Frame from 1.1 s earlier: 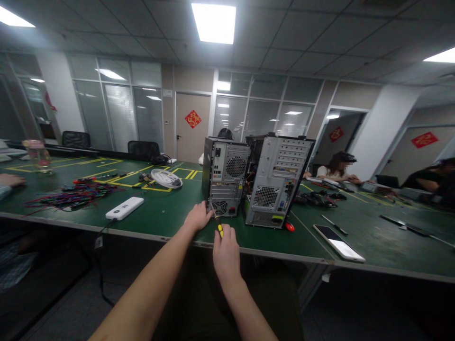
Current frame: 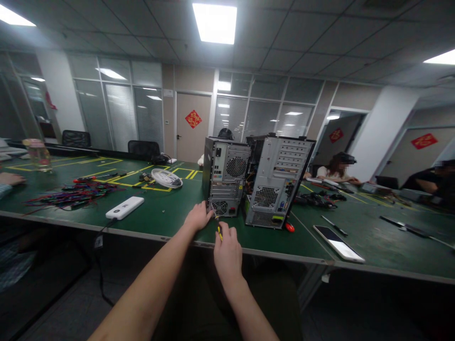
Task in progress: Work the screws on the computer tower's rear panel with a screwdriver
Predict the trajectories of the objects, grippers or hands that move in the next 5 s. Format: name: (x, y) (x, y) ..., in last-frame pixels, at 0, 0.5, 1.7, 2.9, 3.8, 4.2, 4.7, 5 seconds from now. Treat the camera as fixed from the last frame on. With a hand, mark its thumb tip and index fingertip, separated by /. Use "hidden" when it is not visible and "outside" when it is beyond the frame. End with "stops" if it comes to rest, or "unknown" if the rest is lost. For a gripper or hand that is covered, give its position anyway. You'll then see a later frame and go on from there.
right hand: (219, 232)/(219, 225) (218, 233)/(221, 228) (217, 234)/(217, 227) (217, 231)/(220, 232) (215, 231)/(219, 234) (220, 235)/(221, 223) (219, 237)/(220, 240) (224, 239)/(220, 233)

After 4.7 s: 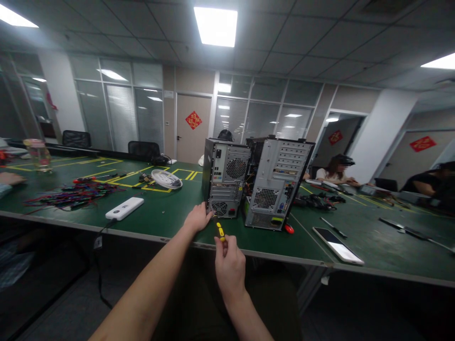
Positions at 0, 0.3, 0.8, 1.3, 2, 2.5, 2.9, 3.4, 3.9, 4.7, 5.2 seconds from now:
right hand: (219, 239)/(219, 242) (223, 241)/(219, 234) (222, 240)/(219, 236) (223, 240)/(221, 234) (222, 239)/(221, 233) (218, 238)/(219, 236) (223, 238)/(222, 231) stops

